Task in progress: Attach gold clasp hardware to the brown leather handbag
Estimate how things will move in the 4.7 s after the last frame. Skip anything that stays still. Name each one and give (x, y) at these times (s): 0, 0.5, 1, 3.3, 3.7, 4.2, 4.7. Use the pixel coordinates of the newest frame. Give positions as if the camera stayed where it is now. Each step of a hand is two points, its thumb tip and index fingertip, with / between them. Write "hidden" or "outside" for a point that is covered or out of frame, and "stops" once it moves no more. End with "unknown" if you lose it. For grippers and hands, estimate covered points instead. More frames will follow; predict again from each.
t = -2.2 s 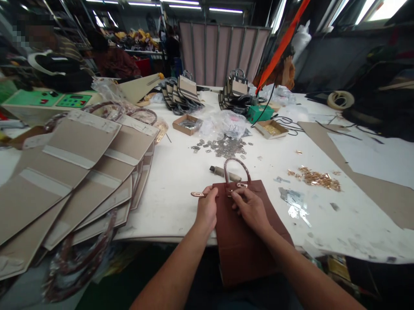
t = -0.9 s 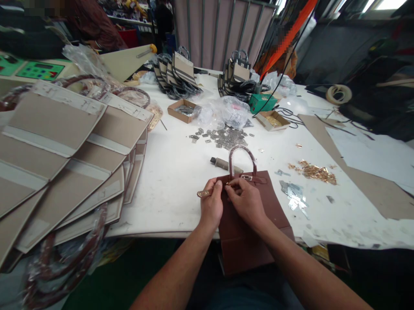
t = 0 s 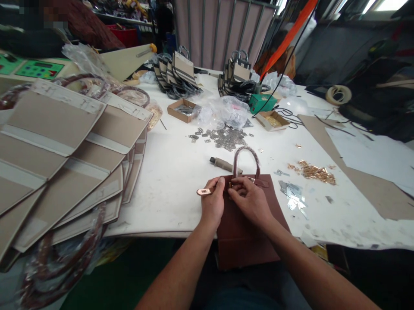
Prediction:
small gold clasp: (230, 186) (229, 188) (221, 185) (213, 195) stops
small gold clasp: hidden hidden hidden hidden (252, 194) (261, 196) (256, 195)
left hand: (222, 179)/(225, 180) (223, 179)/(226, 182) (224, 177)/(222, 179) (255, 206)/(256, 199) (255, 195)/(254, 189) (260, 195)/(259, 191) (256, 197)/(255, 191)
right hand: (230, 190)/(230, 184) (232, 191)/(226, 185) (230, 187)/(227, 183) (258, 204)/(251, 205) (258, 196)/(255, 197) (266, 197)/(265, 201) (263, 193)/(260, 198)

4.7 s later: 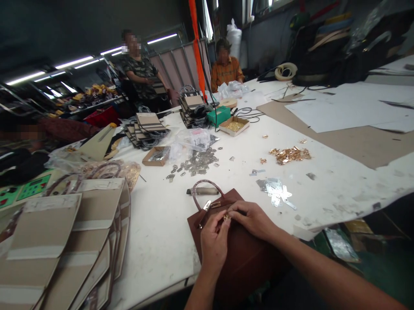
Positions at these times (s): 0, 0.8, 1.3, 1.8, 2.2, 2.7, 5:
brown leather handbag panel: (238, 247) (233, 253) (232, 259) (234, 240) (232, 232) (231, 233) hidden
small gold clasp: (201, 226) (199, 225) hidden hidden hidden (208, 211) hidden
small gold clasp: (226, 217) (229, 207) (224, 218) (226, 197) (225, 197) (225, 198) hidden
left hand: (227, 219)/(227, 212) (205, 228)/(189, 215) (206, 233)/(203, 212) (204, 213)/(210, 204) (203, 208)/(214, 205) (201, 206)/(216, 204) unknown
right hand: (230, 213)/(230, 219) (231, 215)/(228, 214) (226, 227)/(224, 226) (228, 201)/(222, 199) (226, 199)/(218, 201) (223, 201)/(217, 203) (163, 99)/(166, 114)

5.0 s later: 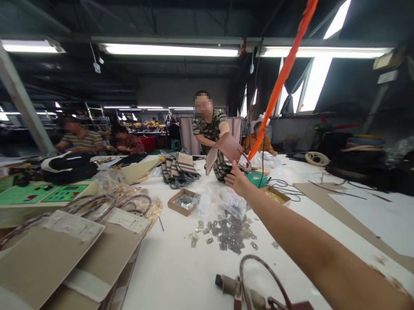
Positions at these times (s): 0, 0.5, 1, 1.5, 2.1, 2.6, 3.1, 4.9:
brown leather handbag panel: (225, 150) (221, 148) (223, 197) (233, 225) (233, 225) (233, 225) (233, 225) (236, 214)
right hand: (235, 158)/(226, 168) (230, 143)/(225, 143) (239, 191)/(236, 195) (275, 264)/(274, 263) outside outside outside (318, 271)/(315, 271)

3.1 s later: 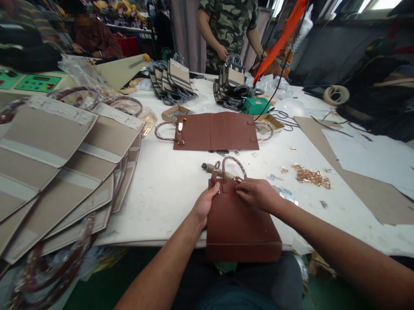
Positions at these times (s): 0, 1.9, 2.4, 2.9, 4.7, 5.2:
brown leather handbag panel: (241, 220) (208, 209) stops
brown leather handbag panel: (215, 132) (221, 128) (222, 100) (264, 136) (250, 196) (250, 196)
small gold clasp: (237, 189) hidden hidden hidden (241, 204) (247, 205)
left hand: (220, 185)/(231, 186) (182, 132)/(170, 129) (172, 60)/(156, 47) unknown
right hand: (241, 191)/(241, 193) (272, 165)/(269, 167) (281, 172)/(274, 174) (367, 203)/(331, 191) (269, 209)/(270, 217) unknown

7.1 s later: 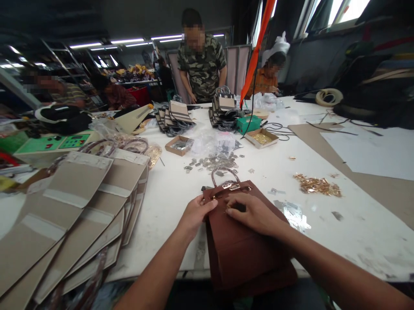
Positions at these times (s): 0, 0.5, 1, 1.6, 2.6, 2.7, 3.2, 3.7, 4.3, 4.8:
brown leather handbag panel: (245, 237) (251, 225) (258, 232) (264, 237) (267, 238) (268, 237) (267, 241) (267, 243) (265, 242) (265, 240)
small gold clasp: (228, 206) (242, 183) (251, 187) (261, 192) (265, 192) (265, 192) (267, 195) (269, 198) hidden hidden
left hand: (218, 201)/(214, 194) (223, 196)/(222, 179) (225, 184)/(231, 179) (222, 193)/(234, 189) (233, 200)/(248, 198) (233, 201)/(248, 197) (230, 202)/(246, 201) (231, 205)/(248, 201) (230, 206)/(248, 201) (231, 205)/(248, 198)
right hand: (230, 210)/(229, 211) (244, 188)/(243, 184) (256, 190)/(252, 186) (269, 195)/(256, 189) (273, 195)/(257, 188) (272, 195)/(256, 187) (275, 198)/(258, 195) (277, 203)/(263, 201) (270, 199)/(257, 193) (267, 199)/(255, 193)

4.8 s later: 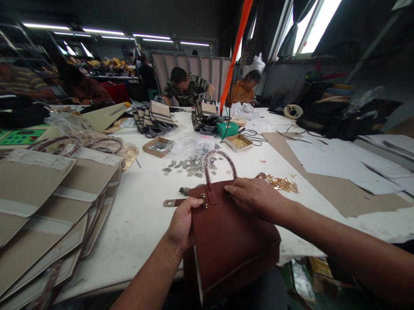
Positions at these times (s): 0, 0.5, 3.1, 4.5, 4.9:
brown leather handbag panel: (190, 274) (190, 274) (190, 274) (231, 246) (231, 238)
brown leather handbag panel: (233, 234) (233, 241) (137, 171) stops
left hand: (203, 203)/(219, 196) (203, 207)/(219, 201) (185, 215)/(182, 202) (229, 212)/(228, 202) (219, 209)/(218, 210)
right hand: (235, 196)/(226, 192) (233, 204)/(227, 202) (268, 175)/(266, 171) (279, 177)/(280, 173) (278, 174)/(277, 170)

